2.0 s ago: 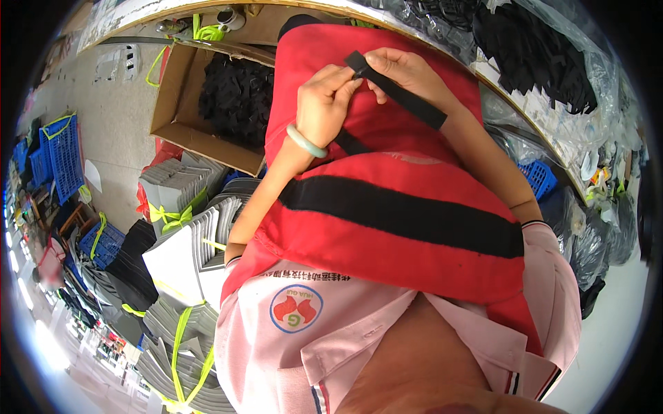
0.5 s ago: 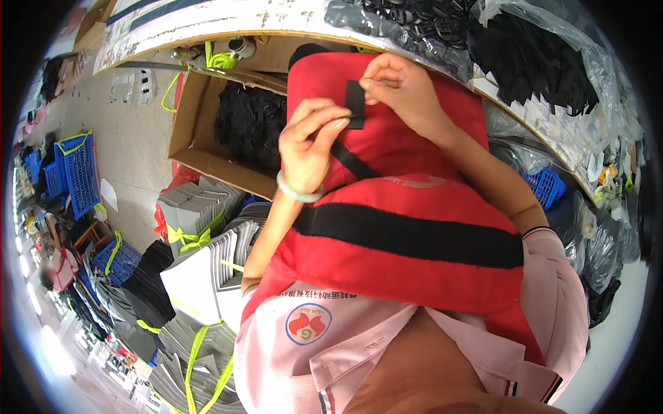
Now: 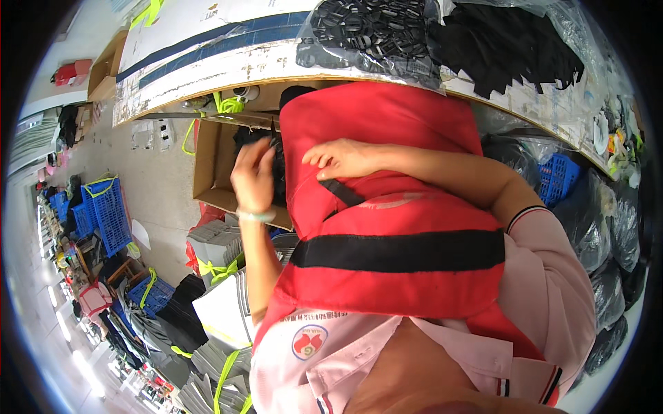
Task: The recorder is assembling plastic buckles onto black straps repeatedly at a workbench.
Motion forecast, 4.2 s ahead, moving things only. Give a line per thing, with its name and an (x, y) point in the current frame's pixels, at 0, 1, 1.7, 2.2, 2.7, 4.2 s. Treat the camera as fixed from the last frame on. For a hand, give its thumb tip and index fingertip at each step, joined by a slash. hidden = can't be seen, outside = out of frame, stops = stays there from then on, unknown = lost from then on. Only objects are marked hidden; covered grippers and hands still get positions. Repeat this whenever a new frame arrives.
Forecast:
handful of black plastic buckles: hidden (343, 20) (354, 117) (355, 130) (355, 123) (336, 128)
black webbing strap: hidden hidden hidden hidden (422, 102) (384, 116)
black plastic buckle: hidden hidden (369, 96) (364, 99) (368, 94) (353, 109)
left hand: (271, 152)/(269, 142) (343, 0)/(347, 5) (362, 98)/(366, 84) (359, 100)/(369, 108) (365, 98)/(368, 101) (353, 115)/(348, 105)
right hand: (321, 177)/(309, 164) (350, 144)/(343, 142) (380, 92)/(367, 91) (444, 25)/(441, 18) (397, 64)/(395, 65) (363, 96)/(353, 93)

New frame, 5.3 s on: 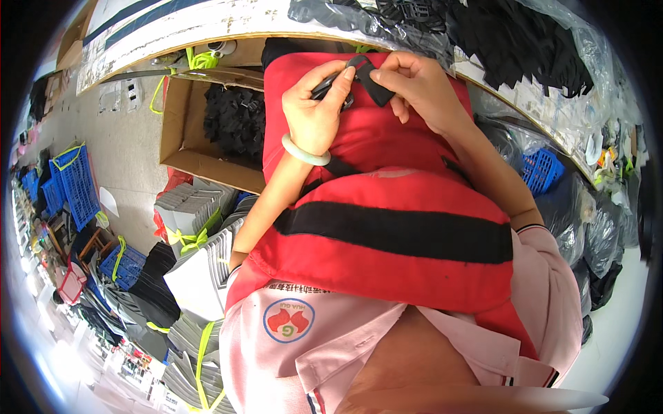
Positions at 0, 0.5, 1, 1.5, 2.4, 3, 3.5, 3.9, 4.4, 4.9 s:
handful of black plastic buckles: (327, 89) (323, 93) (340, 126) (235, 144) (322, 124) (334, 118) (353, 112) (352, 102) (334, 92) (336, 96)
black webbing strap: (375, 85) (363, 83) (368, 103) (268, 110) hidden hidden hidden hidden hidden hidden
black plastic buckle: (357, 66) (355, 70) (373, 106) (269, 120) hidden hidden hidden hidden hidden hidden
black webbing strap: hidden hidden hidden hidden hidden hidden hidden (413, 109) (413, 110) (388, 102)
black plastic buckle: hidden hidden hidden hidden (330, 83) (355, 87) (380, 80) (370, 65) (365, 63) (364, 68)
left hand: (350, 74)/(349, 66) (349, 81)/(347, 71) (349, 112)/(366, 103) (255, 132)/(253, 119) (327, 96)/(334, 89) (340, 91)/(349, 93) (367, 86)/(373, 86) (365, 78)/(368, 74) (364, 79)/(362, 68) (359, 81)/(357, 67)
right hand: (375, 74)/(379, 84) (372, 70)/(366, 78) (375, 82)/(365, 84) (320, 107)/(309, 95) (349, 85)/(344, 87) (476, 46)/(477, 38) (476, 39)/(474, 30) (411, 69)/(402, 61) (391, 71)/(379, 84) (384, 62)/(371, 71)

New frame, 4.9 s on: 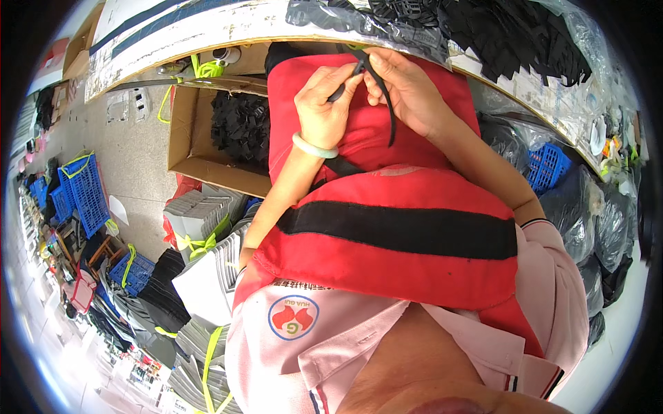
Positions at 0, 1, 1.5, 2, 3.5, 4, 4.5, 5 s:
handful of black plastic buckles: (336, 94) (325, 97) (328, 120) (223, 159) (339, 98) (341, 107) (340, 114) (336, 119)
black webbing strap: (386, 97) (364, 86) (364, 101) hidden hidden hidden hidden hidden
black plastic buckle: (360, 66) (355, 73) (366, 105) hidden hidden hidden hidden hidden
black webbing strap: hidden hidden hidden hidden (411, 124) (402, 121) (399, 110) (365, 78)
left hand: (357, 79)/(353, 65) (351, 84)/(351, 74) (357, 109)/(361, 100) (252, 146)/(236, 119) (363, 95)/(359, 87) (360, 99)/(356, 88) (362, 103)/(357, 93) (340, 86)/(349, 88)
right hand: (379, 58)/(368, 68) (374, 70)/(368, 77) (372, 83)/(369, 83) (335, 118)/(327, 108) (381, 94)/(380, 100) (371, 87)/(367, 95) (369, 74)/(362, 77) (374, 76)/(368, 73)

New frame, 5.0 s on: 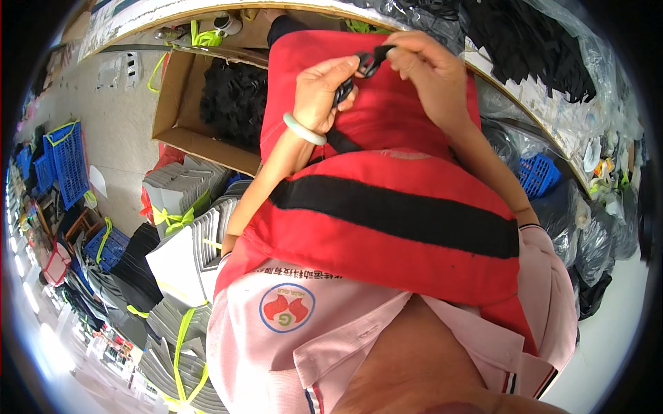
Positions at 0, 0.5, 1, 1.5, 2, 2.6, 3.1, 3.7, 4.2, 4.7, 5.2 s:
handful of black plastic buckles: (343, 92) (346, 82) (338, 89) (334, 103) (204, 126) (316, 117) (340, 104) (346, 101) (352, 98) (345, 78) (340, 81)
black webbing strap: (381, 54) (385, 82) (373, 72) (373, 88) hidden hidden hidden hidden hidden hidden hidden
black plastic buckle: (367, 64) (370, 61) (366, 62) (376, 92) hidden hidden hidden hidden hidden hidden hidden
black webbing strap: hidden hidden hidden hidden hidden hidden hidden hidden hidden (413, 94) (398, 81)
black plastic buckle: hidden hidden hidden hidden hidden (359, 74) (363, 78) (363, 77) (372, 74) (371, 50) (365, 56)
left hand: (352, 60)/(361, 63) (364, 63)/(364, 58) (363, 74)/(365, 62) (365, 96)/(373, 88) (226, 117)/(217, 97) (333, 97)/(341, 76) (351, 72)/(363, 87) (355, 73)/(371, 76) (362, 71)/(376, 75) (365, 58)/(370, 52) (362, 67)/(363, 54)
right hand: (394, 52)/(387, 49) (386, 70)/(390, 75) (384, 64)/(380, 65) (384, 74)/(381, 73) (344, 98)/(339, 89) (370, 73)/(363, 79) (444, 60)/(442, 56) (476, 59)/(480, 45) outside (391, 60)/(386, 74) (382, 45)/(371, 53)

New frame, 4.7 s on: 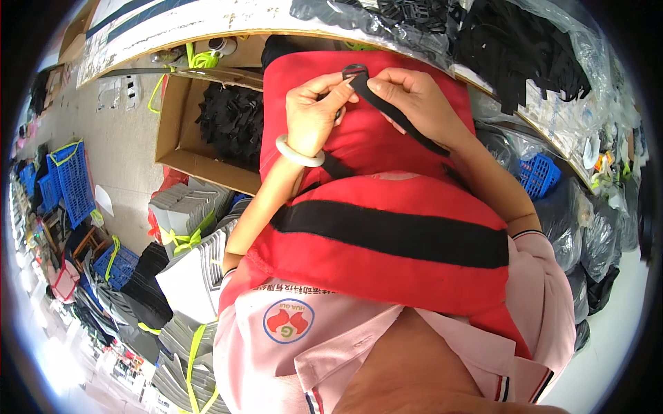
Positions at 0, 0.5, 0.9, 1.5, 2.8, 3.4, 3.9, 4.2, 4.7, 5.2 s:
handful of black plastic buckles: (333, 106) (328, 108) (334, 110) (313, 110) (321, 132) (325, 131) (316, 123) (316, 127) (219, 157) (326, 126)
black webbing strap: (399, 117) (384, 104) (368, 83) (351, 96) (344, 114) (344, 103) (348, 111) (345, 122) hidden hidden
black plastic buckle: (355, 75) (350, 82) (353, 81) (353, 84) (343, 100) (344, 97) (349, 109) (347, 113) hidden hidden
left hand: (350, 84)/(354, 76) (348, 93)/(348, 79) (341, 78)/(349, 82) (343, 96)/(346, 86) (333, 106)/(334, 96) (334, 106)/(337, 96) (344, 116)/(347, 106) (340, 119)/(344, 108) (236, 149)/(218, 124) (346, 131)/(335, 76)
right hand: (374, 85)/(371, 99) (365, 70)/(355, 78) (380, 71)/(375, 67) (371, 72)/(362, 76) (359, 118)/(353, 120) (359, 112)/(357, 110) (354, 96)/(348, 98) (351, 103)/(347, 102) (317, 114)/(313, 110) (335, 122)/(340, 124)

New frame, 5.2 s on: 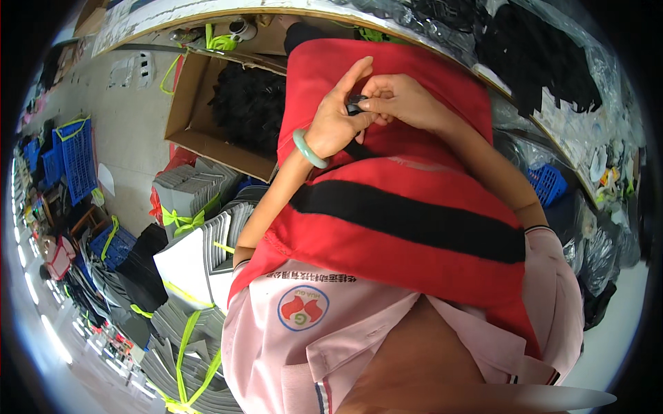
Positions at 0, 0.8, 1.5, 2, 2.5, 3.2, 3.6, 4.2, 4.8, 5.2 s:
handful of black plastic buckles: (354, 108) (352, 109) (354, 78) (358, 89) (361, 99) (358, 98) (350, 103) (218, 141) (344, 106) (352, 105)
black webbing strap: hidden hidden (433, 105) (412, 90) (407, 65) (383, 74) (384, 91) hidden hidden hidden
black plastic buckle: (358, 102) (367, 79) (386, 59) (388, 71) (380, 68) (382, 72) (389, 87) hidden hidden hidden
black plastic buckle: hidden hidden hidden hidden hidden hidden hidden hidden (347, 78) (367, 77)
left hand: (374, 115)/(367, 61) (357, 74)/(375, 85) (383, 73)/(385, 65) (382, 78)/(384, 66) (372, 65)/(378, 68) (381, 80)/(383, 70) (381, 97)/(385, 85) (208, 118)/(211, 108) (350, 80)/(356, 80) (355, 72)/(372, 75)
right hand: (363, 105)/(367, 109) (500, 36)/(501, 31) (408, 67)/(403, 75) (402, 59)/(390, 65) (416, 56)/(407, 54) (397, 67)/(392, 60) (393, 77)/(388, 77) (451, 56)/(448, 51) (520, 7)/(521, 3) (413, 71)/(410, 71)

